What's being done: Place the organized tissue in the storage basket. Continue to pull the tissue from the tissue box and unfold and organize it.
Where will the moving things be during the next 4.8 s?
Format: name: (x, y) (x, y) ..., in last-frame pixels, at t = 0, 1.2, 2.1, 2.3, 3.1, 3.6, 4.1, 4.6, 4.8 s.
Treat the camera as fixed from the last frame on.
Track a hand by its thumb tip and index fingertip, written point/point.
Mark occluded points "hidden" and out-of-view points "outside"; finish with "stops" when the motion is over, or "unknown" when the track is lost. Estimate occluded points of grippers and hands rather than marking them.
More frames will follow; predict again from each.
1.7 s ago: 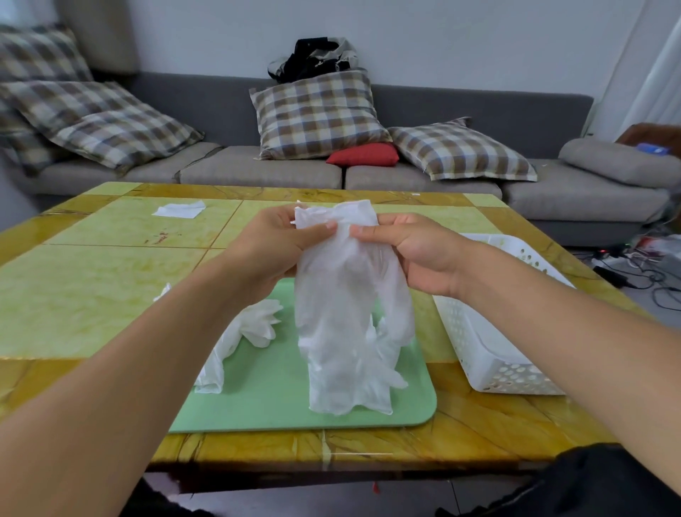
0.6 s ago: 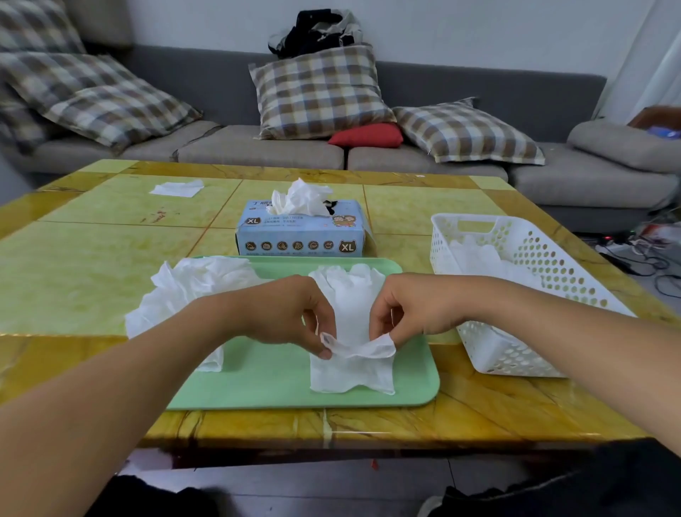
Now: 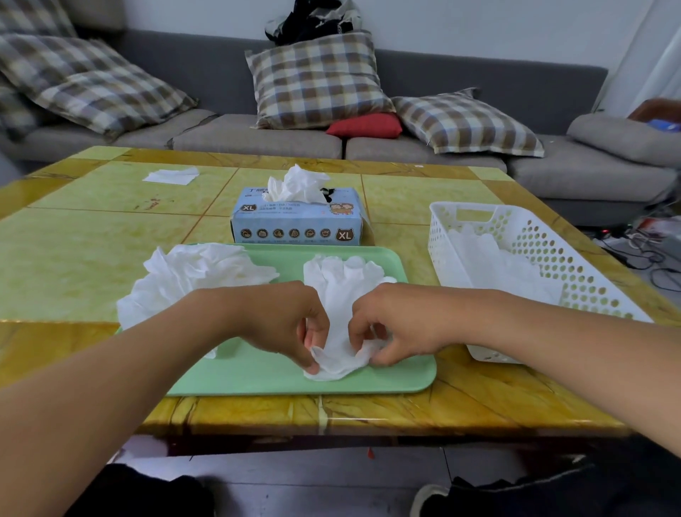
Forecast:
white disposable glove: (343, 314) (378, 196) (556, 119) (534, 197) (530, 281) (500, 299) (496, 301) (498, 298) (502, 296)
white disposable glove: (343, 346) (379, 206) (561, 124) (541, 197) (540, 285) hidden hidden hidden hidden
left hand: (320, 370)/(318, 353) (369, 91)/(376, 125) (541, 85)/(546, 97) (515, 194)/(504, 201) (525, 284)/(522, 291) (473, 283)/(470, 252) (465, 285)/(471, 256) (496, 313)/(475, 284) (500, 330)/(482, 289)
right hand: (368, 361)/(352, 347) (420, 100)/(402, 113) (600, 73)/(583, 82) (552, 199)/(545, 193) (546, 286)/(532, 279) (489, 266)/(501, 219) (492, 293)/(489, 211) (500, 329)/(485, 269) (507, 337)/(478, 261)

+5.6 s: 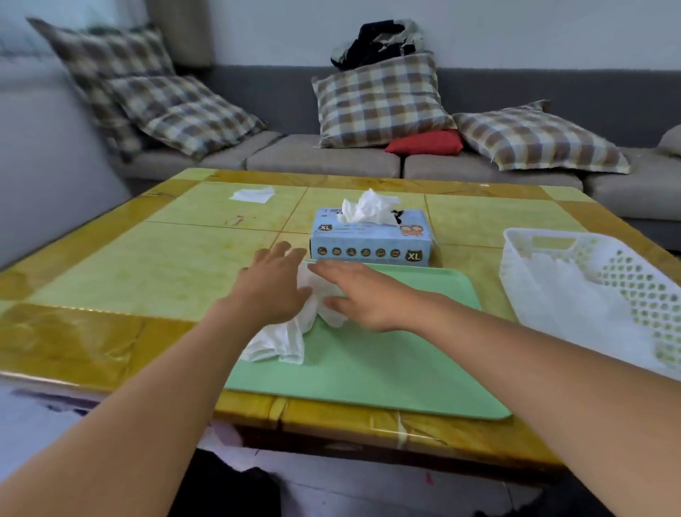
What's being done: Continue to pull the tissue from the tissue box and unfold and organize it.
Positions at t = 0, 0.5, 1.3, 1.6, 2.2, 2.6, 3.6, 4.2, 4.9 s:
white disposable glove: hidden (287, 309) (310, 293) (336, 284) (350, 276) (371, 248) (413, 274) (406, 300) (452, 268)
left hand: (308, 282)/(303, 247) (283, 329)/(306, 275) (292, 331)/(292, 252) (285, 308)/(307, 297) (283, 318)/(299, 260) (338, 308)/(342, 266) (403, 227)/(403, 210) (394, 228)/(384, 223) (414, 248)/(414, 213)
right hand: (323, 298)/(309, 261) (301, 316)/(295, 300) (351, 294)/(347, 290) (397, 259)/(390, 260) (405, 218)/(405, 216) (424, 190)/(417, 192) (413, 227)/(394, 241) (419, 242)/(405, 245) (445, 220)/(419, 235)

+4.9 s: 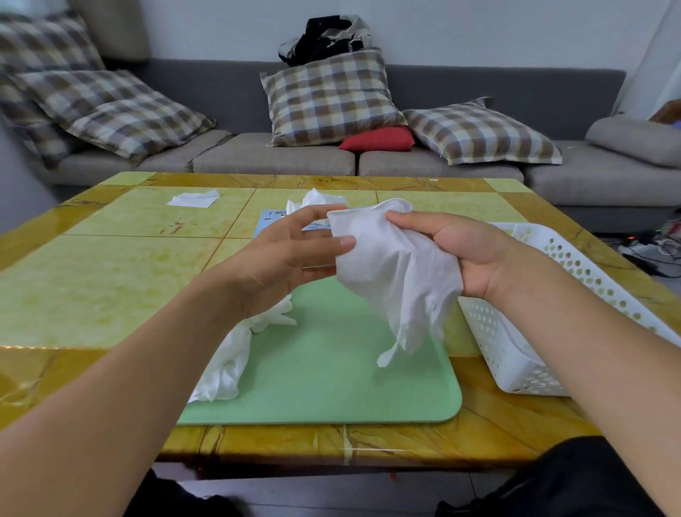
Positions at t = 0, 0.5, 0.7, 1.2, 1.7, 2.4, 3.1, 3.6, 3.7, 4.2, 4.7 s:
white disposable glove: (396, 269) (359, 297) (362, 199) (351, 328) (357, 353) (353, 370) stops
white disposable glove: hidden hidden hidden hidden (237, 283) (245, 286) (357, 272) (348, 258) (352, 263) (370, 235) (355, 306)
left hand: (351, 252)/(353, 213) (324, 255)/(339, 225) (321, 191)/(332, 153) (324, 363)/(362, 350) (348, 372)/(333, 326) (232, 309)/(207, 261) (271, 273)/(260, 228) (350, 234)/(355, 228) (344, 240)/(351, 218) (349, 212)/(345, 186) (343, 251)/(339, 245)
right hand: (384, 219)/(362, 236) (367, 241)/(361, 243) (382, 177)/(371, 175) (376, 373)/(365, 371) (378, 342)/(379, 310) (260, 255)/(260, 264) (343, 206)/(337, 209) (366, 238)/(354, 217) (370, 236)/(355, 220) (379, 199)/(374, 172) (365, 254)/(360, 231)

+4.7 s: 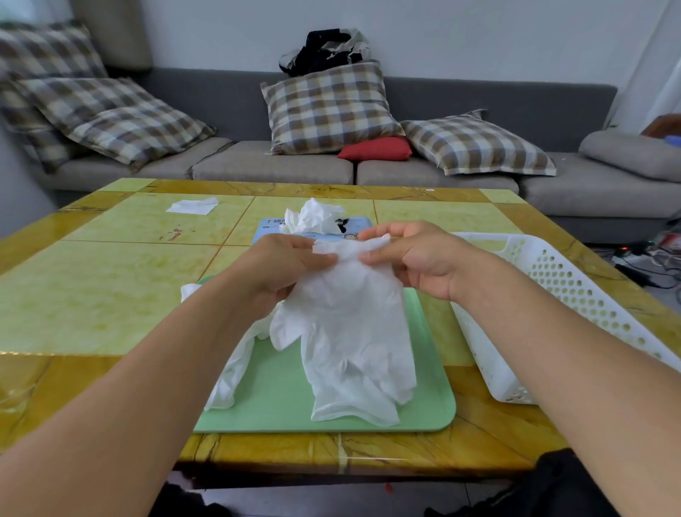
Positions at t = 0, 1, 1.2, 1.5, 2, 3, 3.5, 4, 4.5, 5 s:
white disposable glove: (351, 314) (352, 328) (352, 339) (353, 358) (355, 364) (343, 364) (338, 360) (351, 352) stops
left hand: (340, 260)/(337, 254) (327, 370)/(352, 367) (347, 413)/(355, 393) (302, 342)/(294, 309) (330, 323)/(317, 314) (321, 322)/(303, 298) (304, 335)/(296, 306) (342, 393)/(346, 317) (350, 392)/(343, 319) (344, 396)/(359, 322)
right hand: (361, 263)/(357, 241) (376, 371)/(357, 360) (374, 394)/(357, 383) (333, 318)/(334, 299) (332, 322)/(320, 322) (334, 360)/(341, 343) (323, 386)/(331, 389) (370, 311)/(357, 304) (394, 267)/(390, 269) (387, 304)/(395, 303)

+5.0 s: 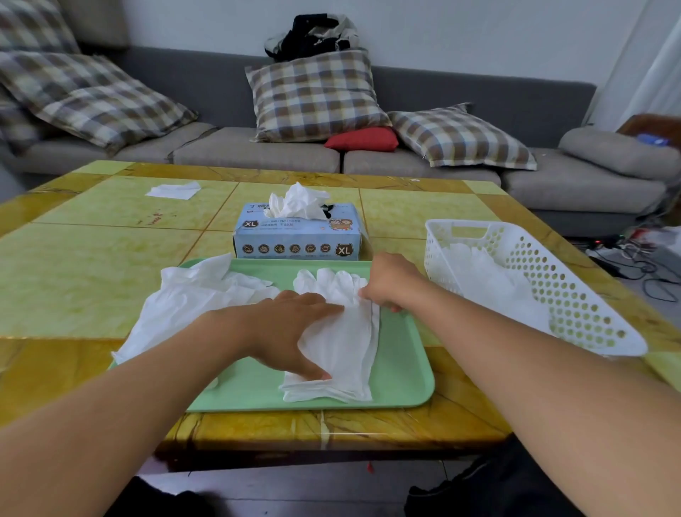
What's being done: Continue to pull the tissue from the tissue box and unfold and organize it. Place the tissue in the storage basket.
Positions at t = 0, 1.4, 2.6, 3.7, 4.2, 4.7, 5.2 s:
white disposable glove: hidden hidden (643, 206) (551, 274) hidden hidden hidden
white disposable glove: (338, 336) (328, 337) (522, 214) (487, 277) (488, 310) (484, 305) (496, 286)
left hand: (327, 376)/(343, 304) (318, 349)/(306, 335) (594, 92)/(598, 104) (505, 320)/(498, 308) (504, 290)/(487, 275) (509, 330)/(478, 307) (303, 238)/(310, 229)
right hand: (371, 288)/(378, 286) (368, 365)/(336, 358) (644, 94)/(575, 123) (536, 310)/(528, 303) (508, 309)/(504, 289) (513, 338)/(490, 288) (340, 280)/(328, 258)

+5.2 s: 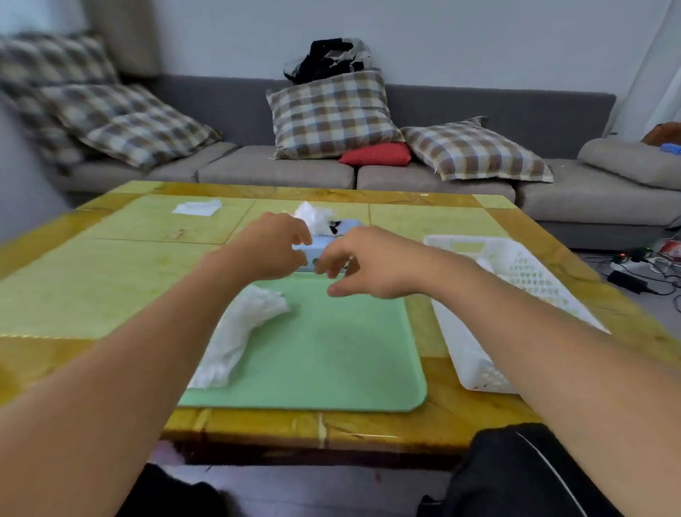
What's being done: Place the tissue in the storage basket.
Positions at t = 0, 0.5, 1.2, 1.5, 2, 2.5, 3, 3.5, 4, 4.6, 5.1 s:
white disposable glove: (239, 325) (205, 334) (274, 263) (299, 269) (305, 302) (310, 328) (325, 271) (331, 345) (334, 351) (329, 344) (332, 326)
left hand: (302, 254)/(309, 246) (215, 314)/(218, 282) (187, 314)/(218, 303) (240, 283)/(233, 290) (314, 253)/(311, 231) (316, 275)/(317, 284) (319, 303)/(314, 300) (335, 368)/(316, 367) (326, 369)/(308, 326) (284, 308)/(280, 275) (181, 302)/(214, 292)
right hand: (331, 293)/(322, 273) (232, 325)/(251, 330) (302, 255)/(288, 251) (339, 223)/(292, 247) (312, 262)/(303, 263) (326, 268)/(317, 271) (343, 301)/(349, 302) (329, 343)/(341, 349) (336, 339)/(323, 304) (340, 355)/(330, 302) (193, 353)/(201, 359)

